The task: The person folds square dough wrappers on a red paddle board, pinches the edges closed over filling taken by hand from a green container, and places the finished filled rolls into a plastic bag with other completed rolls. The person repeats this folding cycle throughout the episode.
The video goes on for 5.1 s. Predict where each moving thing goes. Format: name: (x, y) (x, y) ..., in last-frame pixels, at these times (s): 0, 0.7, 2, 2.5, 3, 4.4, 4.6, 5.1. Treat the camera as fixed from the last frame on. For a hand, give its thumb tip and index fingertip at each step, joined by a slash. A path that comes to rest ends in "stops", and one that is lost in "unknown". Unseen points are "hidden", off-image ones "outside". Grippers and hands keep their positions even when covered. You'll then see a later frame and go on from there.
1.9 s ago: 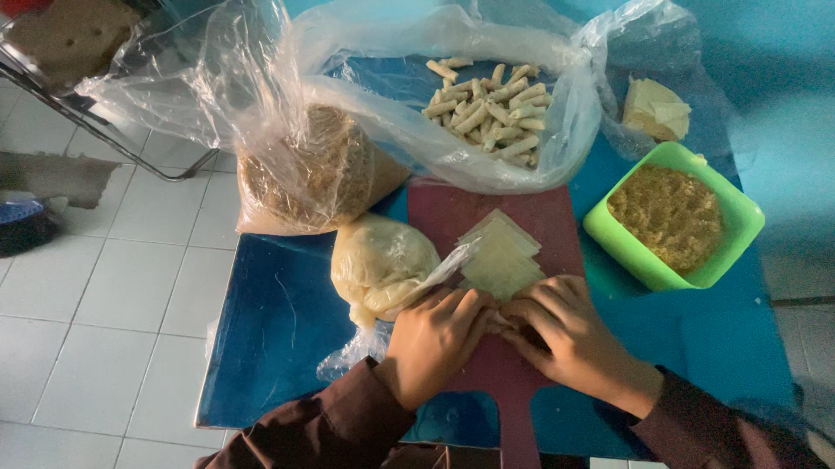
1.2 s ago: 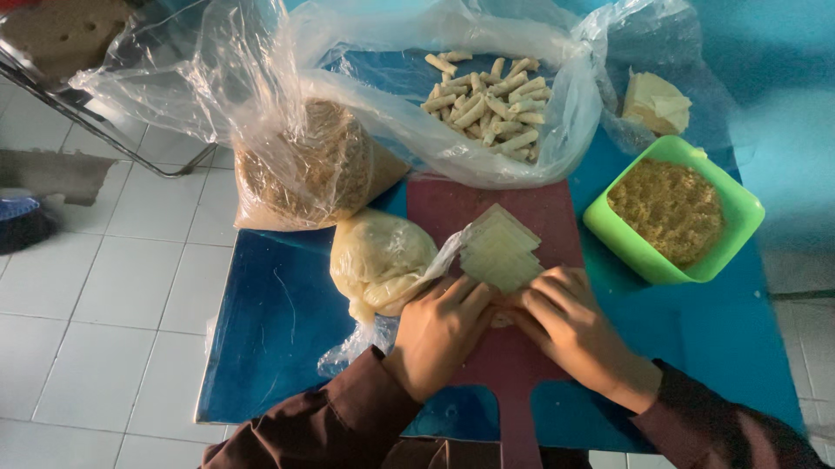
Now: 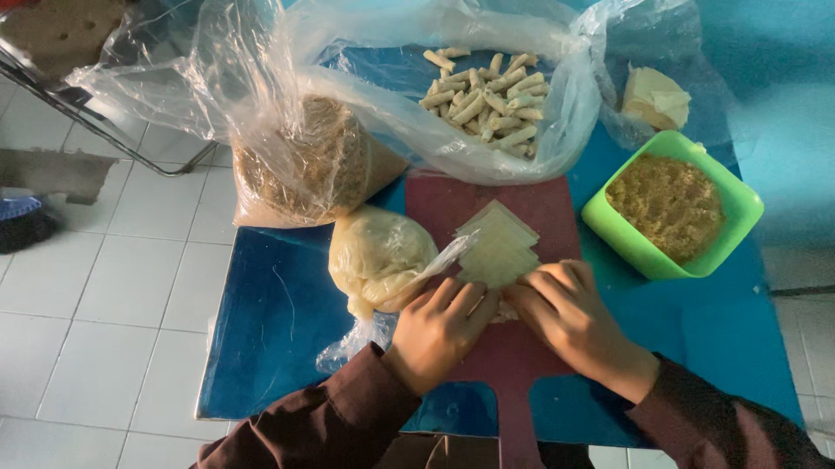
square dough wrapper roll: (505, 307) (507, 301) (502, 264) (491, 250) (533, 133) hidden hidden hidden
left hand: (480, 321)/(492, 294) (477, 315)/(491, 283) (470, 318)/(492, 281) (471, 317)/(486, 277) (473, 298)/(470, 286) (477, 302)/(471, 282) stops
right hand: (521, 311)/(510, 291) (520, 300)/(517, 285) (523, 266)/(515, 247) (519, 262)/(507, 243) (549, 144)/(552, 132) (527, 298)/(524, 286) (499, 314)/(491, 296) (515, 308)/(496, 290)

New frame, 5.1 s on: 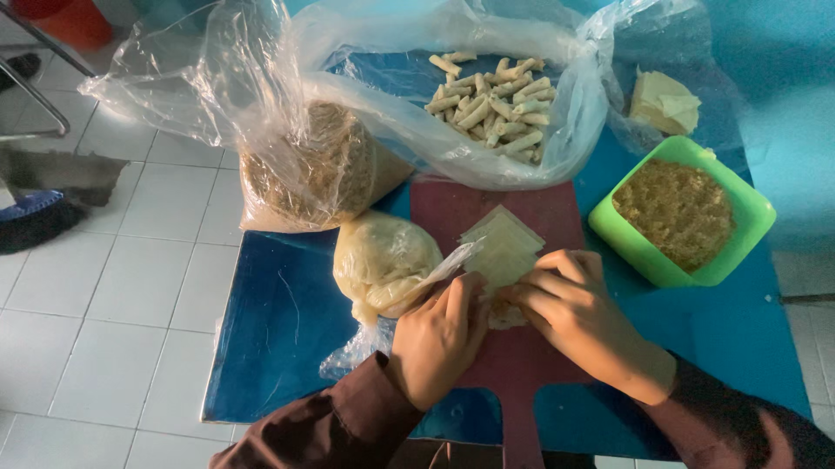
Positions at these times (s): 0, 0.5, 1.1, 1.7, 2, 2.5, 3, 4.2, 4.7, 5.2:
square dough wrapper roll: (502, 307) (504, 308) (501, 310) (513, 308) (510, 313) (505, 315) (505, 309) (506, 302) (508, 294) (507, 291)
left hand: (486, 308)/(478, 283) (487, 308)/(479, 283) (483, 311)/(483, 285) (486, 329)/(493, 308) (486, 333)/(503, 312) (484, 330)/(499, 309) (482, 320)/(482, 298) (491, 316)/(495, 292) (486, 314)/(496, 288) (483, 310)/(494, 281)
right hand: (520, 314)/(501, 295) (524, 318)/(510, 302) (523, 321)/(521, 302) (537, 319)/(545, 303) (524, 322)/(523, 301) (518, 320)/(514, 301) (507, 350)/(507, 298) (521, 319)/(517, 297) (524, 309)/(523, 294) (518, 305)/(517, 287)

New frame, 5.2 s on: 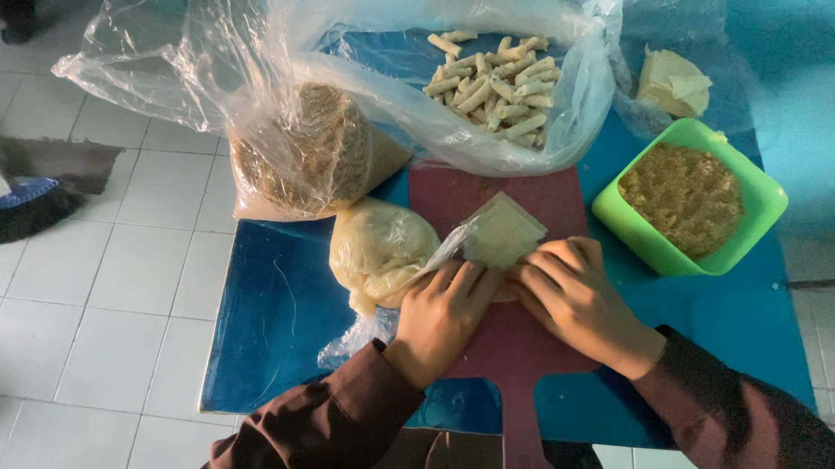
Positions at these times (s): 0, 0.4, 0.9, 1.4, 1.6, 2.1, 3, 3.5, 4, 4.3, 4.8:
square dough wrapper roll: (508, 280) (506, 272) (504, 256) (498, 249) (525, 205) hidden hidden hidden hidden hidden hidden
left hand: (483, 298)/(494, 270) (488, 297)/(496, 256) (483, 300)/(495, 255) (465, 302)/(473, 268) (466, 301)/(470, 263) (461, 302)/(467, 266) (462, 296)/(463, 271) (478, 281)/(473, 269) (472, 289)/(471, 276) (474, 296)/(481, 264) (487, 287)/(488, 261)
right hand: (519, 294)/(517, 275) (526, 287)/(520, 269) (526, 269)/(515, 254) (514, 263)/(512, 245) (536, 210)/(538, 195) (648, 181)/(653, 173) (654, 199)/(660, 190) (498, 288)/(493, 271) (523, 288)/(511, 269) (528, 288)/(517, 274) (524, 282)/(522, 269)

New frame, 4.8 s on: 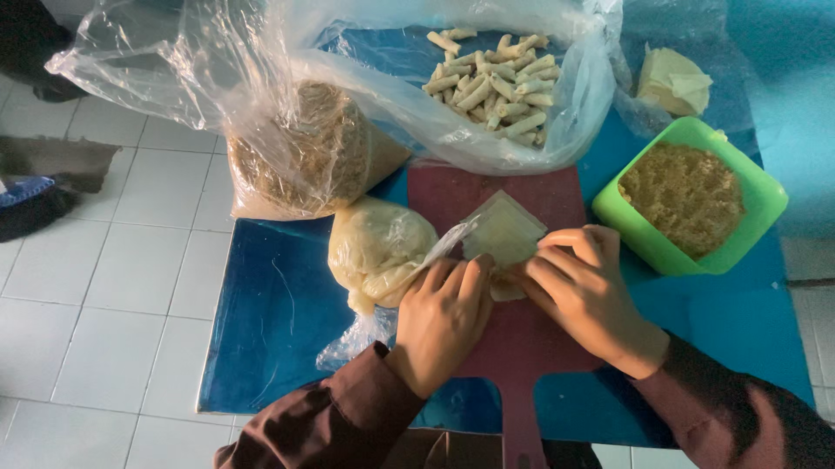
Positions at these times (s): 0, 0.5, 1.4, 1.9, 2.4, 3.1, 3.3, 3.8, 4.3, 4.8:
square dough wrapper roll: (505, 279) (514, 278) (509, 283) (503, 285) (505, 279) (504, 274) (503, 273) (507, 269) (507, 265) (508, 257)
left hand: (487, 286)/(488, 260) (480, 301)/(492, 272) (483, 305)/(503, 272) (498, 299)/(487, 287) (481, 301)/(488, 284) (499, 272)/(492, 264) (493, 280)/(497, 261) (492, 281)/(492, 269) (483, 287)/(493, 266) (480, 289)/(490, 245)
right hand: (524, 281)/(522, 268) (543, 294)/(554, 279) (529, 288)/(524, 270) (523, 294)/(512, 281) (509, 320)/(513, 276) (516, 279)/(519, 259) (514, 282)/(511, 266) (513, 279)/(516, 261) (519, 276)/(515, 260) (526, 276)/(520, 256)

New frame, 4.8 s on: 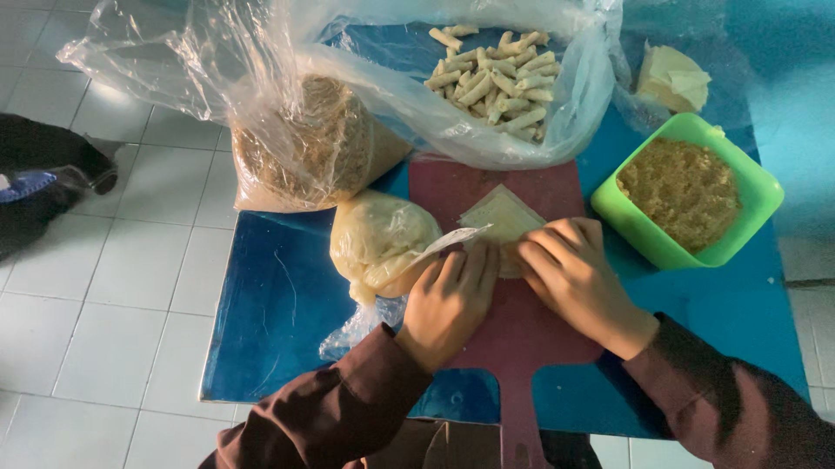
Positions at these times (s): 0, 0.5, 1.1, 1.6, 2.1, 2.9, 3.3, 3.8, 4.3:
square dough wrapper roll: (508, 249) (503, 236) (498, 228) (508, 239) (505, 231) (527, 193) hidden hidden hidden
left hand: (479, 283)/(489, 240) (475, 271)/(484, 228) (467, 285)/(467, 245) (483, 286)/(491, 251) (482, 286)/(499, 234) (478, 291)/(502, 236) (460, 294)/(467, 245) (463, 291)/(467, 253) (484, 271)/(474, 244)
right hand: (526, 271)/(519, 252) (528, 260)/(510, 236) (519, 237)/(514, 220) (523, 254)/(522, 229) (526, 242)/(517, 221) (544, 203)/(538, 184) (629, 131)/(645, 118) (659, 223)/(648, 204) (673, 193)/(675, 182)

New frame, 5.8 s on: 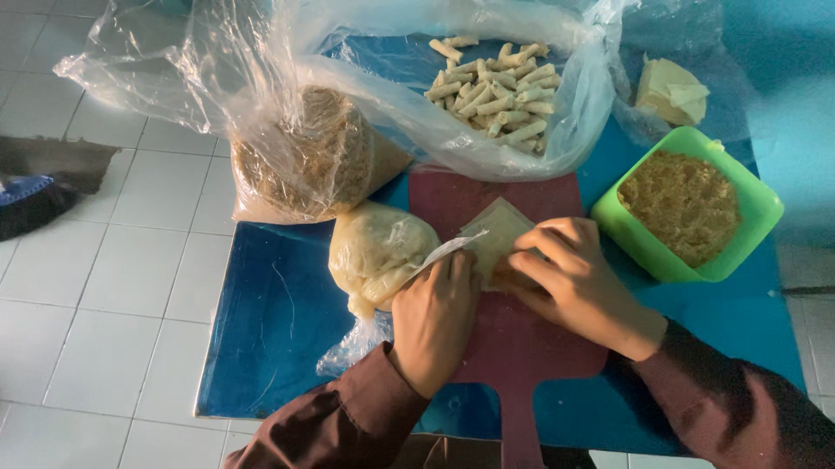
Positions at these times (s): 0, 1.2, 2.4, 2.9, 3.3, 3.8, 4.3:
square dough wrapper roll: (493, 264) (505, 266) (508, 274) (503, 277) (504, 278) (498, 267) (500, 267)
left hand: (477, 275)/(465, 264) (479, 276)/(477, 265) (486, 293)/(495, 268) (492, 288)/(485, 265) (482, 302)/(489, 284) (486, 278)/(479, 269) (490, 277)/(481, 259)
right hand: (509, 287)/(513, 267) (525, 274)/(521, 262) (526, 275)/(522, 260) (519, 283)/(512, 266) (526, 289)/(508, 275) (507, 288)/(507, 265) (514, 273)/(505, 257)

